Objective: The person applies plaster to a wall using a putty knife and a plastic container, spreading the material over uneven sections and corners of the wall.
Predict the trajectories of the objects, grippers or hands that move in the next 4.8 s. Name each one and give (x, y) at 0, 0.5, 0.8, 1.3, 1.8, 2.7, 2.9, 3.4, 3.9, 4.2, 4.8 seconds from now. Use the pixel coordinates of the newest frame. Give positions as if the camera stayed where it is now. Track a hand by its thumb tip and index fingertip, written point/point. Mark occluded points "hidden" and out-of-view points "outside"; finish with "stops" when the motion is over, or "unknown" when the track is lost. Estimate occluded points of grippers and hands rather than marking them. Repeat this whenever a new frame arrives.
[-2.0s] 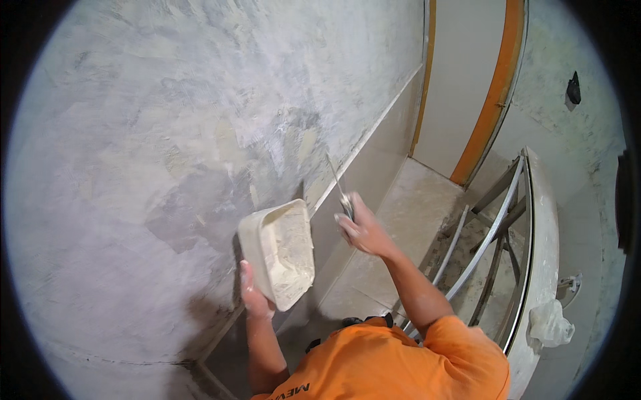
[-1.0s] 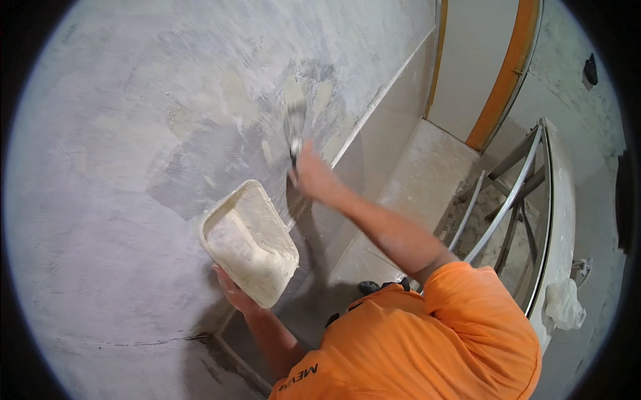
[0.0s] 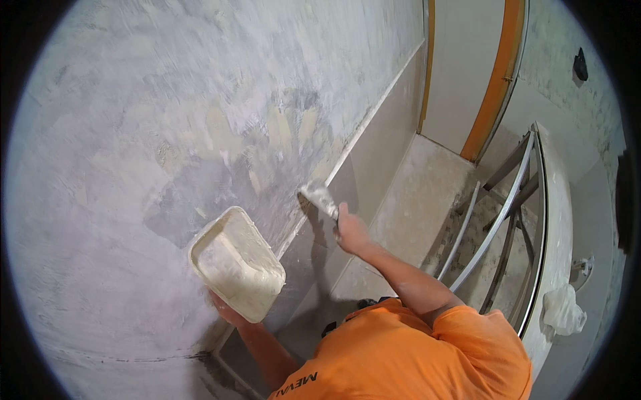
white plastic plaster container: (237, 264) (251, 257) (275, 240) (271, 254) (283, 260) (272, 272) (274, 256) (265, 281) (277, 263) (270, 274) (277, 265)
putty knife with black and red handle: (325, 204) (301, 196) (343, 186) (324, 200) (346, 148) (318, 216) (327, 228) (329, 189) (364, 162) (339, 169) (351, 151)
left hand: (237, 283)/(215, 271) (246, 274)/(223, 266) (237, 258)/(253, 240) (237, 275)/(249, 259) (250, 276)/(260, 260) (245, 286)/(254, 271) (248, 270)/(255, 257) (240, 298)/(246, 282) (246, 279)/(257, 263) (243, 292)/(250, 277) (247, 280)/(257, 265)
right hand: (336, 225)/(341, 207) (306, 218)/(315, 195) (346, 208)/(353, 191) (328, 220)/(332, 204) (346, 169)/(351, 158) (322, 236)/(328, 224) (342, 240)/(342, 228) (330, 211)/(337, 197) (362, 183)/(364, 176) (336, 190)/(342, 182) (345, 175)/(351, 167)

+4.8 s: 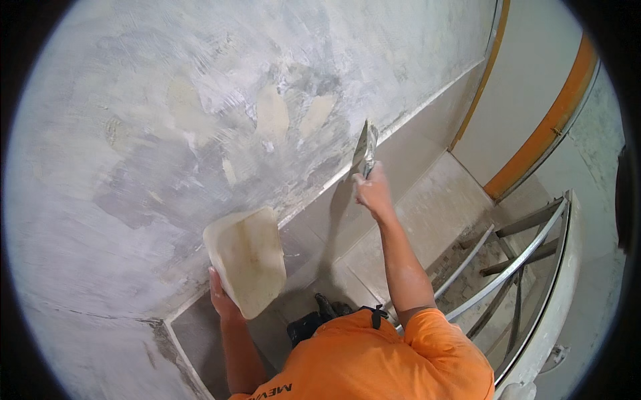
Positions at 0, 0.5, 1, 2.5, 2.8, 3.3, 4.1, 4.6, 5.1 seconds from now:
white plastic plaster container: (246, 260) (226, 264) (237, 254) (292, 229) (277, 216) (259, 222) (275, 220) (267, 226) (239, 246)
putty knife with black and red handle: (369, 155) (293, 252) (314, 209) (348, 263) (350, 280) (331, 270) (310, 274) (361, 210) (320, 177)
left hand: (209, 268)/(225, 253) (194, 277)/(205, 260) (205, 268)/(221, 250) (243, 251)/(248, 207) (236, 237)/(251, 204) (217, 236)/(240, 216) (236, 233)/(249, 215) (227, 241)/(250, 221) (205, 262)/(222, 240)
right hand: (353, 180)/(363, 174) (302, 271)/(310, 254) (320, 232)/(330, 222) (359, 280)/(357, 251) (377, 291)/(369, 275) (361, 290)/(350, 266) (340, 295)/(324, 274) (382, 230)/(360, 232) (312, 204)/(325, 195)

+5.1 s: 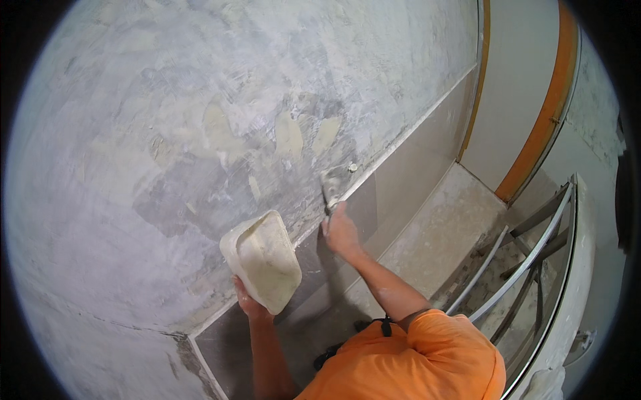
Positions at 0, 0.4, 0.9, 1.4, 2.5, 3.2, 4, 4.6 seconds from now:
white plastic plaster container: (262, 261) (250, 275) (268, 264) (275, 261) (299, 237) (303, 247) (310, 236) (327, 225)
putty knife with black and red handle: (333, 195) (352, 195) (330, 229) (330, 238) (364, 277) (319, 248) (358, 252) (346, 272)
left hand: (231, 276)/(246, 256) (220, 294)/(235, 272) (237, 276)/(252, 260) (242, 273)/(257, 257) (272, 253)/(270, 238) (267, 255)/(287, 241) (267, 249)/(292, 233) (298, 229)/(304, 222)
right hand: (327, 221)/(339, 212) (343, 219)/(356, 211) (330, 253)/(339, 242) (338, 264)/(330, 260) (386, 303)/(369, 287) (338, 269)/(333, 250) (379, 269)/(372, 255) (358, 277)/(358, 292)

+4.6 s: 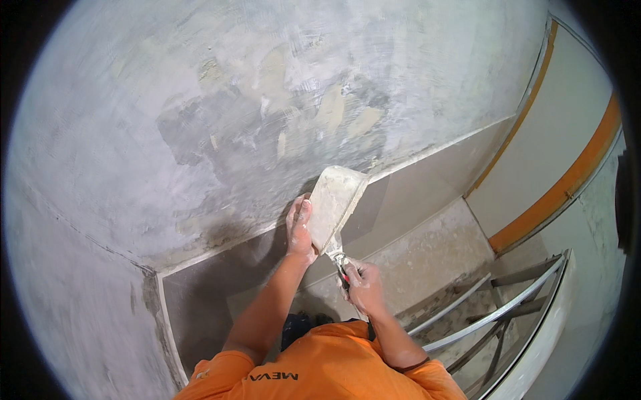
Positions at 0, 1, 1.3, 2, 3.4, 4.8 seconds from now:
white plastic plaster container: (335, 206) (341, 202) (338, 194) (335, 209) (291, 230) (251, 235)
putty knife with black and red handle: (338, 257) (358, 241) (367, 256) (371, 267) (378, 209) (316, 234)
left hand: (307, 200)/(314, 196) (306, 207)/(334, 204) (307, 198)/(335, 195) (301, 203)/(319, 196) (255, 224)/(276, 218) (231, 238)/(226, 228)
right hand: (347, 266)/(342, 280) (371, 270)/(374, 255) (387, 282)/(387, 263) (392, 297)/(398, 278) (370, 229)/(364, 221) (308, 265)/(326, 246)

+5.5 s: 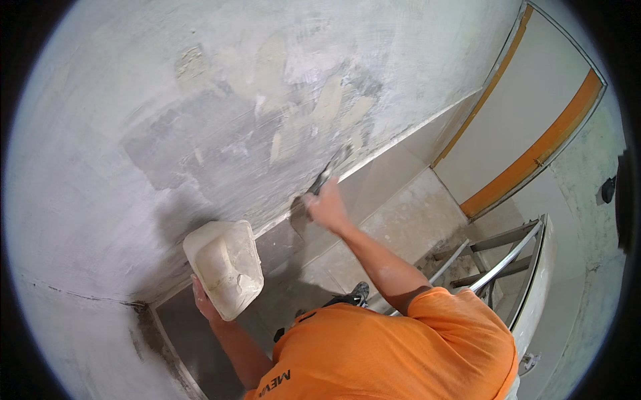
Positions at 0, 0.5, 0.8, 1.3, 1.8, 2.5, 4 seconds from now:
white plastic plaster container: (224, 267) (238, 258) (227, 268) (244, 253) (235, 267) (228, 271) (223, 273)
putty knife with black and red handle: (324, 176) (330, 208) (347, 168) (306, 232) (353, 162) (362, 174) (289, 221)
left hand: (205, 277)/(204, 262) (202, 266)/(211, 253) (194, 279)/(204, 266) (247, 265)/(223, 248) (207, 274)/(216, 261) (223, 281)/(208, 269) (195, 285)/(204, 271)
right hand: (306, 198)/(322, 187) (322, 240)/(336, 225) (329, 187)/(338, 183) (309, 265)/(319, 243) (333, 180)/(346, 178) (341, 198)/(353, 191) (283, 244)/(296, 228)

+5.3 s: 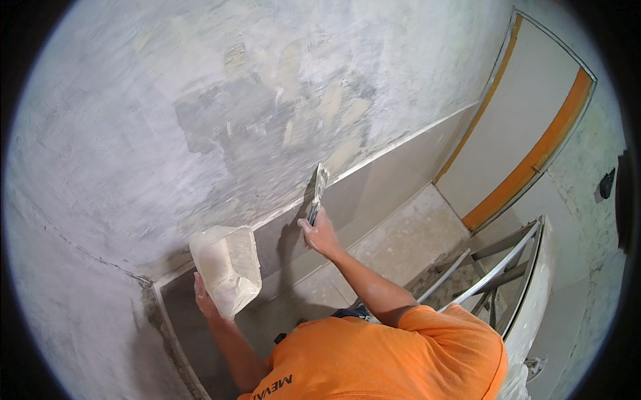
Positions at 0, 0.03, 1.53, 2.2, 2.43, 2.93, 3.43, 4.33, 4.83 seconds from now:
white plastic plaster container: (226, 268) (227, 269) (226, 253) (241, 245) (245, 244) (213, 266) (225, 256) (223, 265) (217, 271)
putty knife with black and red handle: (317, 195) (316, 197) (331, 185) (327, 202) (337, 207) (274, 173) (334, 205) (332, 210) (264, 199)
left hand: (205, 273)/(208, 261) (203, 274)/(208, 262) (196, 262)/(207, 249) (207, 249)/(221, 239) (208, 250)/(221, 239) (186, 278)/(195, 266) (195, 271)/(206, 257) (202, 283)/(201, 263) (214, 294)/(205, 276)
right hand: (301, 221)/(314, 218) (301, 225)/(313, 221) (337, 197)/(342, 208) (334, 215)/(337, 225) (346, 222)/(349, 232) (292, 190)/(299, 202) (338, 217)/(339, 225) (345, 222)/(349, 227) (292, 209)/(293, 204)

